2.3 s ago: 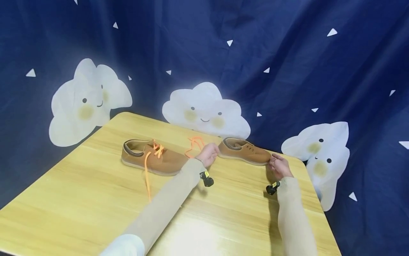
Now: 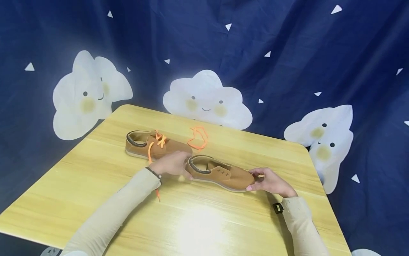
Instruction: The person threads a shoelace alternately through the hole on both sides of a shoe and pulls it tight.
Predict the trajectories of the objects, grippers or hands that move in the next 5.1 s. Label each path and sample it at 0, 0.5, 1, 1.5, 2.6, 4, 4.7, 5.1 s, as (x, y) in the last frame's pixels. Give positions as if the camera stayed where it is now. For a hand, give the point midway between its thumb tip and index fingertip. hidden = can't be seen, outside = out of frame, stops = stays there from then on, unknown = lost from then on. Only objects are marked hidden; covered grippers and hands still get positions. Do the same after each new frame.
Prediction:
orange shoelace: (198, 138) (198, 138) (198, 138) (203, 139) (219, 149) (218, 158) (223, 160) (223, 160)
left hand: (192, 172) (194, 141) (194, 145) (198, 147) (224, 147) (216, 162) (211, 159) (207, 157)
right hand: (247, 183) (247, 183) (248, 183) (248, 184) (224, 150) (219, 163) (235, 171) (244, 175)

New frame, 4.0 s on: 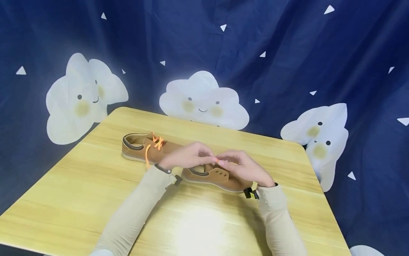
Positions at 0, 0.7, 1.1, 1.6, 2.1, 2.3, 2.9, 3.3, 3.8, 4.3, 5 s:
orange shoelace: (215, 159) (221, 161) (221, 161) (217, 167) (234, 171) (238, 179) (230, 186) (226, 190) (226, 191) (228, 199) (225, 194)
left hand: (214, 163) (208, 160) (205, 158) (214, 166) (208, 163) (210, 165) (211, 167) (215, 171) (216, 165) (222, 166) (227, 169)
right hand: (217, 164) (233, 171) (242, 175) (218, 169) (241, 180) (239, 182) (228, 182) (217, 179) (221, 174) (226, 187) (224, 180)

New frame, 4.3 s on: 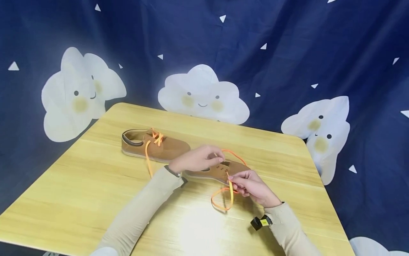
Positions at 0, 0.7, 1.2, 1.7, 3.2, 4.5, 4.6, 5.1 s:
orange shoelace: (230, 195) (227, 190) (227, 188) (226, 185) (223, 178) (223, 178) (223, 178) (224, 174)
left hand: (223, 162) (228, 165) (227, 166) (226, 160) (223, 160) (226, 155) (226, 154) (229, 146)
right hand: (227, 183) (226, 176) (228, 171) (229, 173) (230, 165) stops

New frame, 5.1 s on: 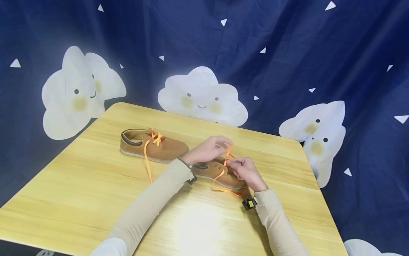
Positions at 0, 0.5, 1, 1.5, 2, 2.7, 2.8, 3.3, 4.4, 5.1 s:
brown leather shoe: (217, 173) (217, 173) (218, 172) (218, 171) (218, 171) (218, 169) (217, 164) (217, 164) (217, 164) (218, 170)
orange shoelace: (222, 175) (222, 174) (223, 172) (224, 171) (226, 168) (226, 168) (227, 168) (231, 156) (227, 159) (221, 170)
left hand: (228, 147) (226, 152) (215, 167) (215, 167) (215, 168) (217, 167) (221, 166) (231, 174) (226, 185) (214, 169)
right hand: (227, 164) (226, 153) (227, 150) (231, 138) (237, 129) (249, 126) (249, 126) (247, 127) (253, 124) (259, 129)

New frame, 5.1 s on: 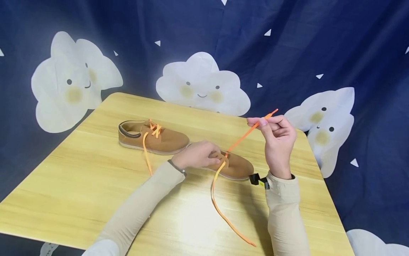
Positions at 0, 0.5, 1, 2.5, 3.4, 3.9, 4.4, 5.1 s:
left hand: (215, 162) (215, 162) (216, 163) (218, 162) (219, 158) (221, 149) (216, 129) (194, 111)
right hand: (263, 122) (246, 136) (230, 156) (227, 164) (237, 174) (237, 174) (237, 170) (238, 169)

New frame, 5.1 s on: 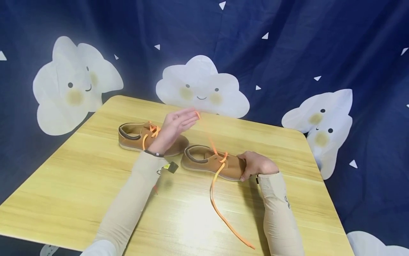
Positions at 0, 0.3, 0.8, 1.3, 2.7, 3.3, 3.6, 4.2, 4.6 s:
left hand: (193, 113) (189, 128) (202, 140) (219, 162) (212, 155) (207, 157) (202, 149) (196, 137) (196, 139)
right hand: (237, 170) (237, 171) (233, 161) (225, 159) (222, 165) (223, 165) (230, 163) (233, 168) (234, 167)

